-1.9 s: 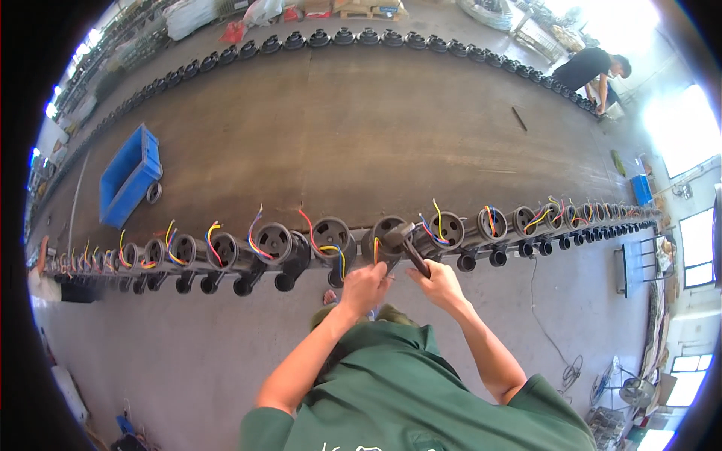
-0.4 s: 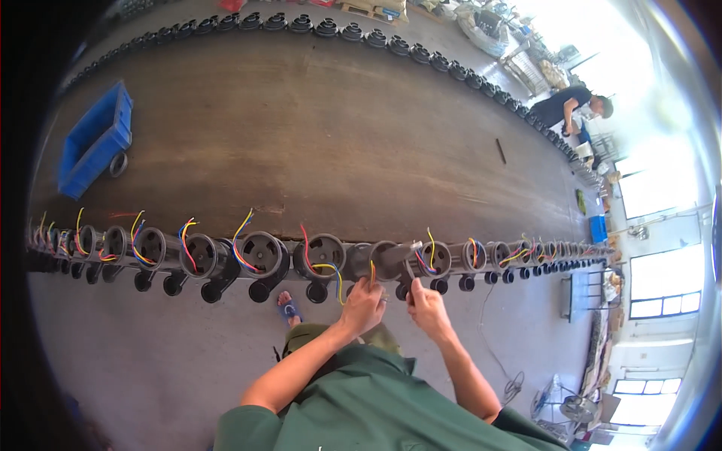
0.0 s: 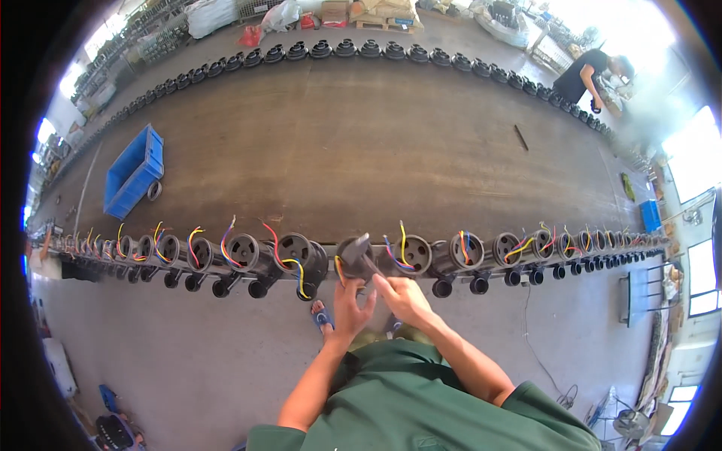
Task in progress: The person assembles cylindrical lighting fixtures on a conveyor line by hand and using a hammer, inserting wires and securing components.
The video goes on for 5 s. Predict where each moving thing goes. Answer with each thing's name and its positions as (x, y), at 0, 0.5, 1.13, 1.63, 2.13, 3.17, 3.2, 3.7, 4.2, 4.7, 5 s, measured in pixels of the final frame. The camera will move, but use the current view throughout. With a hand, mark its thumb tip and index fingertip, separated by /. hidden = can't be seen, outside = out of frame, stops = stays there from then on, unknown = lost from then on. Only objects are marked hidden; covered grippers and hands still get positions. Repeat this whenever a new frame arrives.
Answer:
hammer: (363, 257) (427, 256) (447, 246) (447, 250) (451, 247) (505, 227) (510, 225) (527, 225) (489, 240) (493, 241) (488, 250)
left hand: (374, 294)/(365, 281) (422, 278)/(389, 252) (425, 274)/(399, 249) (429, 272)/(401, 245) (428, 276)/(401, 247) (465, 273)/(448, 260) (470, 265)/(454, 253) (481, 282)/(473, 279) (473, 290)/(469, 288) stops
right hand: (380, 281)/(386, 294) (438, 275)/(448, 292) (457, 267)/(459, 293) (455, 272)/(462, 296) (457, 271)/(456, 296) (510, 256)/(512, 275) (517, 252)/(519, 271) (532, 252)/(530, 271) (502, 264)/(506, 282) (504, 262)/(508, 284) (492, 268)/(498, 288)

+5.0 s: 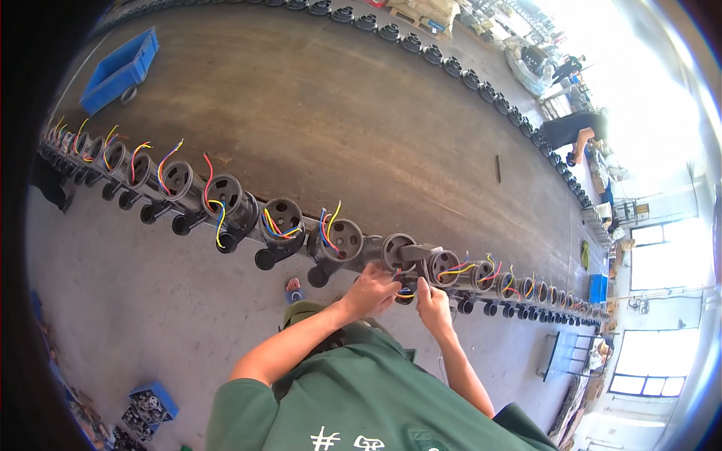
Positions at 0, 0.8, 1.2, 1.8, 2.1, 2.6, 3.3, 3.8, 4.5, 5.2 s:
hammer: (421, 258) (446, 257) (444, 254) (414, 264) (417, 254) (463, 268) (440, 270) (457, 265) (453, 268) (492, 283)
left hand: (391, 295)/(391, 291) (389, 297)/(392, 291) (390, 295)/(392, 289) (394, 295)/(395, 291) (392, 291)/(393, 286) (407, 293)/(395, 271) (431, 297)/(425, 298) (445, 306)/(438, 304) (433, 309)/(440, 302) (431, 287)/(454, 249)
right hand: (420, 278)/(421, 300) (436, 280)/(428, 301) (437, 278)/(429, 303) (418, 281)/(415, 302) (419, 275)/(417, 296) (462, 292)/(452, 297) (453, 292)/(452, 303) (464, 283)/(462, 302) (456, 286)/(453, 305) (489, 305)/(481, 321)

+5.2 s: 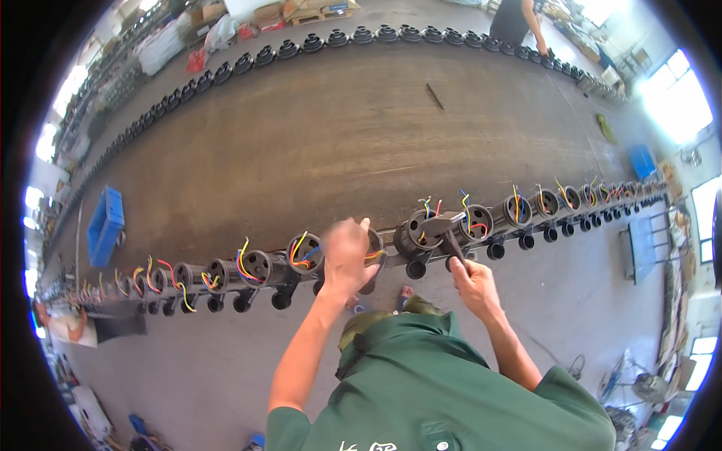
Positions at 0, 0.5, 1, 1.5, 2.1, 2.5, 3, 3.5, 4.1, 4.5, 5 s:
hammer: (447, 231) (473, 235) (482, 221) (464, 211) (448, 231) (462, 224) (439, 244) (428, 240) (523, 202) (509, 201) (506, 204)
round gray metal end cap: (367, 242) (308, 126) stops
left hand: (375, 267)/(366, 220) (403, 220)/(387, 191) (432, 272)/(426, 271) (435, 269)/(434, 266) (438, 270)/(438, 265) (436, 273)/(437, 266) (429, 279)/(432, 269) (429, 266)/(418, 254) (482, 230)/(467, 221) (492, 263)/(480, 259) (490, 265)/(485, 254)
right hand: (451, 261)/(457, 281) (473, 264)/(474, 287) (476, 254)/(476, 272) (469, 239)/(473, 266) (460, 248)/(463, 270) (462, 248)/(460, 271) (444, 255)/(446, 268) (442, 248)/(435, 257) (529, 224)/(531, 243) (519, 227)/(522, 243) (514, 228)/(518, 246)

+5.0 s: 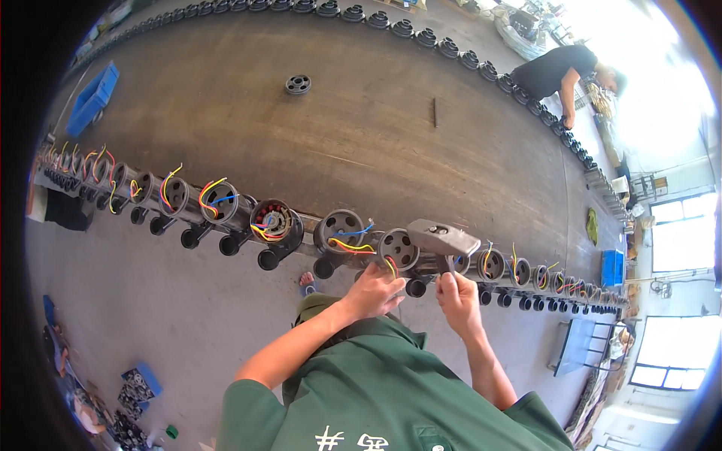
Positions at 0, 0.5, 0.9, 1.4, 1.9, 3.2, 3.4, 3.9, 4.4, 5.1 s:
hammer: (443, 245) (433, 244) (425, 244) (416, 255) (474, 265) (476, 295) (485, 291) (500, 269) (485, 263) (462, 258)
round gray metal end cap: (397, 249) (397, 249) (397, 249) (397, 249) (386, 240) (380, 157) stops
left hand: (402, 299)/(400, 286) (406, 293)/(395, 290) (402, 295)/(396, 290) (406, 294)/(401, 285) (388, 269)/(419, 235) (438, 236)/(428, 205) (455, 272)/(437, 246) (449, 273)/(443, 246) (440, 297)/(439, 292) (437, 297)/(441, 293)
right hand: (440, 274)/(436, 294) (434, 272)/(431, 294) (430, 270)/(430, 295) (420, 279)/(418, 295) (473, 291)/(461, 314) (471, 316)/(453, 334) (478, 315)/(461, 333) (497, 295)/(483, 311) (482, 289)/(472, 308) (467, 281)/(461, 302)

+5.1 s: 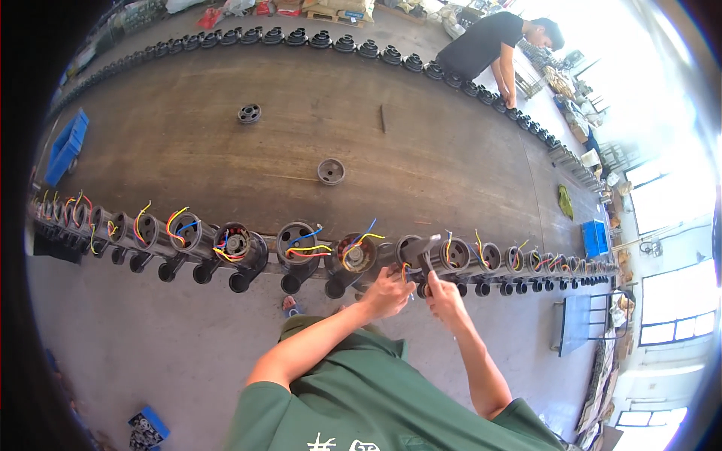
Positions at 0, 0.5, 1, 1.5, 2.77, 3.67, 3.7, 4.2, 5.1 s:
hammer: (422, 253) (430, 252) (437, 254) (439, 246) (411, 237) (502, 258) (503, 258) (465, 252) (463, 254)
left hand: (406, 296)/(408, 291) (408, 299)/(409, 292) (408, 298)/(412, 291) (407, 300)/(411, 291) (397, 288)/(398, 274) (450, 258)/(446, 258) (452, 264)/(449, 263) (444, 289)/(446, 281) (447, 288)/(449, 281)
right hand: (431, 274)/(430, 296) (436, 273)/(435, 297) (445, 272)/(438, 297) (443, 266)/(437, 292) (427, 276)/(421, 286) (497, 283)/(494, 298) (499, 283)/(496, 298) (472, 274)/(472, 288) (470, 272)/(471, 288)

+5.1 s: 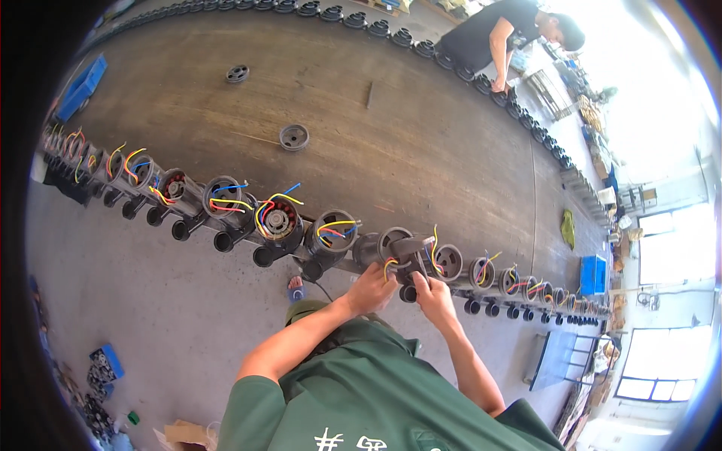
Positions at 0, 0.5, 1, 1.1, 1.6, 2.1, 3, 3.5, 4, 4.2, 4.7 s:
hammer: (414, 251) (413, 247) (413, 244) (419, 243) (415, 245) (456, 257) (488, 261) (491, 274) (463, 276) (473, 261) (457, 265)
left hand: (391, 287)/(392, 279) (390, 291)/(391, 281) (386, 287)/(388, 278) (384, 287)/(387, 278) (375, 291)/(377, 285) (389, 308)/(406, 292) (432, 284)/(426, 250) (438, 283)/(429, 252) (437, 283)/(429, 253) (432, 280)/(426, 248) (417, 281)/(405, 261)
right hand: (417, 274)/(418, 294) (415, 273)/(418, 294) (419, 270)/(421, 292) (428, 267)/(426, 290) (412, 271)/(412, 294) (449, 283)/(439, 301) (477, 284)/(466, 304) (478, 290)/(464, 308) (465, 290)/(455, 310) (473, 282)/(462, 304) (464, 291)/(457, 307)

